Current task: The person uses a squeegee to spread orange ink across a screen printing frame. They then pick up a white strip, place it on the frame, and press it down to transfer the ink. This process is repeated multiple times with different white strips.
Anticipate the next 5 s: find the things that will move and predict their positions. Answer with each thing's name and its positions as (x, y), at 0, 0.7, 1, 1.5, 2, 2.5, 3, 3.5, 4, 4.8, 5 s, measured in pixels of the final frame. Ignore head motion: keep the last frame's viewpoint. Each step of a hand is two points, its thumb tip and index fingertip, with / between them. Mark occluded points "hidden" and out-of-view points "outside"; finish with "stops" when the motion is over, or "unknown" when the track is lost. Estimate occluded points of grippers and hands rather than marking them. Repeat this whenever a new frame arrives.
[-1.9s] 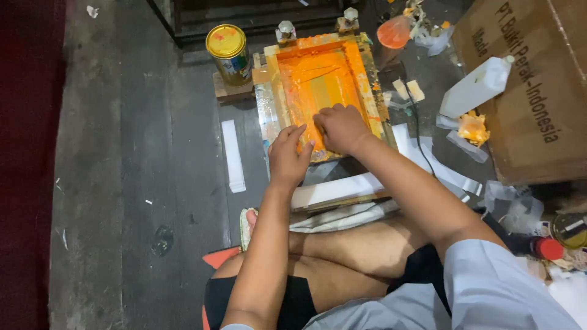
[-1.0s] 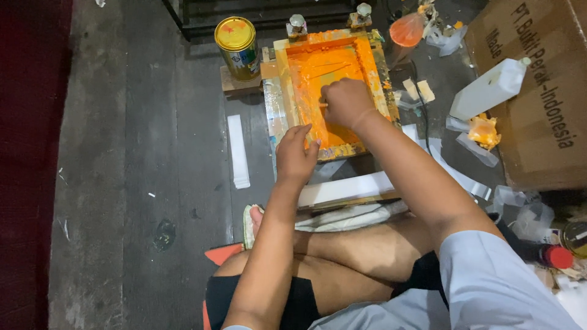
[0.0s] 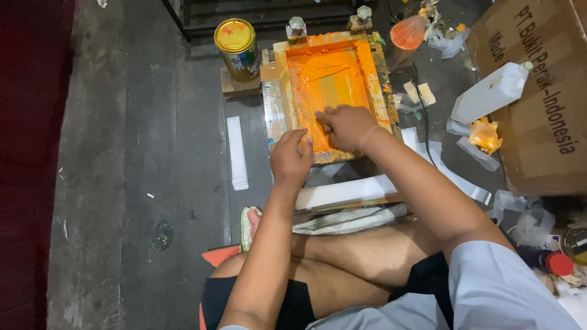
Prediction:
wooden squeegee: (334, 125) (341, 130) (338, 108) (331, 92) (342, 123) (346, 138) (337, 100) (337, 106) (338, 121) (339, 94) (339, 87)
right hand: (333, 135)/(317, 121) (342, 136)/(332, 132) (341, 116)/(329, 104) (332, 102)/(321, 88) (347, 133)/(333, 120) (349, 147)/(340, 146) (342, 109)/(332, 97) (340, 116)/(328, 100) (342, 131)/(333, 120) (345, 104)/(333, 87) (344, 97)/(336, 79)

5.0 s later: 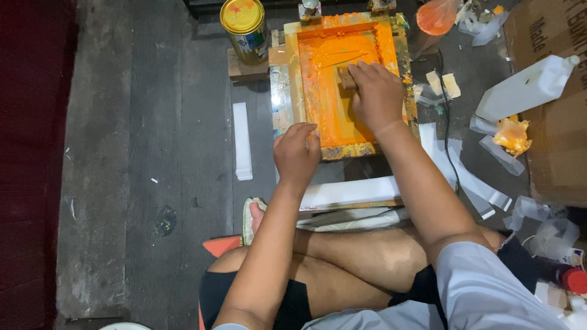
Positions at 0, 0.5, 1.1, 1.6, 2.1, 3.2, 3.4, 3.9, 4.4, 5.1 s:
wooden squeegee: (354, 76) (349, 97) (351, 133) (349, 122) (346, 80) (369, 147) (412, 140) (417, 140) (413, 134) (471, 80)
orange-inked screen printing frame: (343, 85) (343, 85) (343, 85) (343, 85) (343, 85) (343, 85) (343, 85) (347, 89) (348, 87) (360, 61)
left hand: (316, 134)/(315, 128) (316, 134)/(315, 129) (316, 133)/(315, 129) (316, 133)/(315, 128) (315, 134)/(314, 129) (318, 136)/(317, 132) (320, 138)/(318, 131) (326, 166)/(329, 137) (329, 165)/(326, 129) (350, 159)/(350, 146)
right hand: (358, 88)/(351, 67) (350, 105)/(340, 90) (358, 140)/(347, 135) (355, 128)/(352, 126) (342, 96)/(337, 75) (367, 153)/(361, 140) (410, 153)/(393, 117) (395, 158)/(389, 122) (389, 156)/(385, 121) (413, 100)/(436, 77)

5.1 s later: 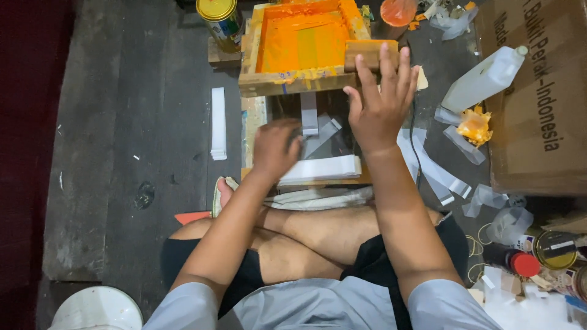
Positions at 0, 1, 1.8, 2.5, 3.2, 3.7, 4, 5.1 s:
wooden squeegee: (371, 56) (382, 58) (364, 130) (334, 111) stops
orange-inked screen printing frame: (303, 44) (303, 44) (308, 75) (301, 68) stops
translucent white strip: (309, 110) (308, 121) (305, 170) (307, 110) (303, 112) (293, 110) (293, 112) (288, 114)
left hand: (300, 136)/(302, 126) (278, 152)/(282, 147) (263, 146)/(263, 141) (264, 138)/(263, 133) (260, 138)/(258, 131) (251, 135)/(249, 129) (251, 135)/(249, 128) (246, 135)/(248, 128)
right hand: (347, 80)/(358, 57) (346, 79)/(369, 48) (343, 139)/(338, 104) (272, 143)/(278, 133) (292, 113)/(298, 110) (330, 91)/(332, 89) (333, 93)/(335, 85) (337, 95)/(336, 89)

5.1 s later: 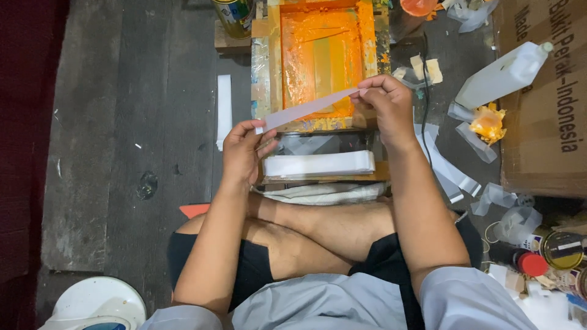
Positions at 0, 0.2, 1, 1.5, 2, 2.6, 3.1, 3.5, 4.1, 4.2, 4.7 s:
translucent white strip: (307, 109) (310, 106) (302, 109) (267, 122) (271, 138) (271, 126) (301, 110) (294, 111) (204, 136) (201, 133) (201, 97)
left hand: (261, 130)/(263, 123) (257, 129)/(261, 122) (256, 122)/(244, 105) (272, 129)/(274, 101) (292, 131)/(296, 109) (267, 120)/(274, 100) (249, 113)/(255, 94) (243, 121)/(244, 121) (166, 159)/(159, 151) (168, 153)/(165, 148) (186, 144)/(199, 134)
right hand: (362, 91)/(360, 85) (369, 86)/(364, 84) (353, 103)/(354, 94) (317, 119)/(316, 111) (295, 138)/(295, 131) (324, 116)/(324, 111) (353, 103)/(354, 96) (346, 102)/(348, 95) (249, 116)/(247, 107) (230, 98)/(229, 91) (205, 57)/(193, 60)

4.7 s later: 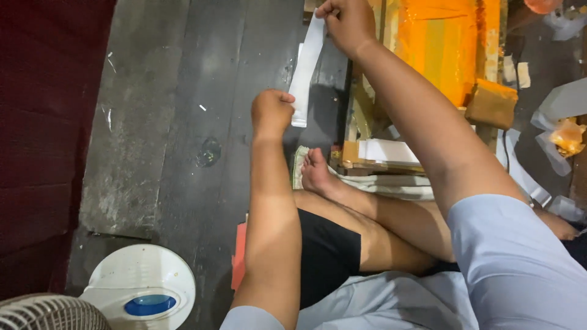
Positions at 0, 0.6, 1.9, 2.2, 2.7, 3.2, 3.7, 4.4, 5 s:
translucent white strip: (307, 60) (302, 78) (313, 82) stops
translucent white strip: hidden hidden (437, 163) (437, 163) (437, 163) (442, 157) (456, 158) (528, 106) (471, 93)
left hand: (281, 110)/(294, 101) (301, 113)/(298, 110) (389, 135)/(383, 119) (437, 161)/(436, 159) (402, 169)/(404, 149) (401, 164)/(402, 145) (406, 168)/(410, 146) (465, 104)/(447, 93) (460, 98)/(441, 74)
right hand: (331, 14)/(317, 15) (313, 50)/(305, 46) (478, 159)/(479, 131) (492, 159)/(487, 143) (469, 169)/(467, 149) (477, 169)/(474, 147) (494, 172)/(490, 148) (586, 118)/outside (526, 103)/(530, 95)

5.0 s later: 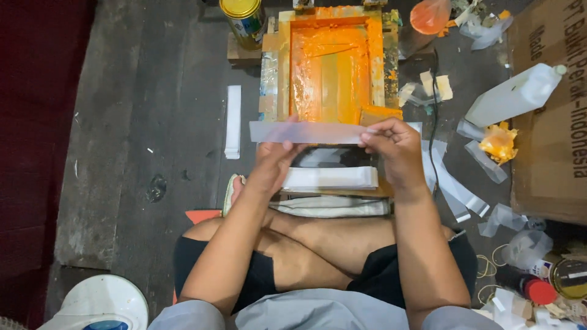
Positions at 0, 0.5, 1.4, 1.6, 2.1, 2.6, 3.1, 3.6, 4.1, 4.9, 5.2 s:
translucent white strip: (310, 133) (298, 148) (333, 129) (334, 126) (344, 134) (357, 147) (340, 134) (314, 125) (315, 119) (319, 128) (319, 128)
left hand: (292, 140)/(293, 117) (316, 146)/(323, 131) (278, 131)/(280, 122) (277, 132)/(280, 125) (281, 137)/(284, 133) (314, 151)/(312, 148) (284, 136)/(284, 136) (263, 127)/(263, 129) (265, 125)/(265, 126) (274, 132)/(269, 125) (271, 131)/(261, 129)
right hand: (363, 135)/(370, 127) (326, 154)/(331, 145) (384, 128)/(390, 119) (385, 124)/(383, 115) (352, 137)/(348, 117) (312, 151)/(308, 133) (339, 132)/(337, 123) (358, 122)/(355, 126) (360, 121)/(360, 120) (363, 124)/(367, 118) (362, 126)/(373, 105)

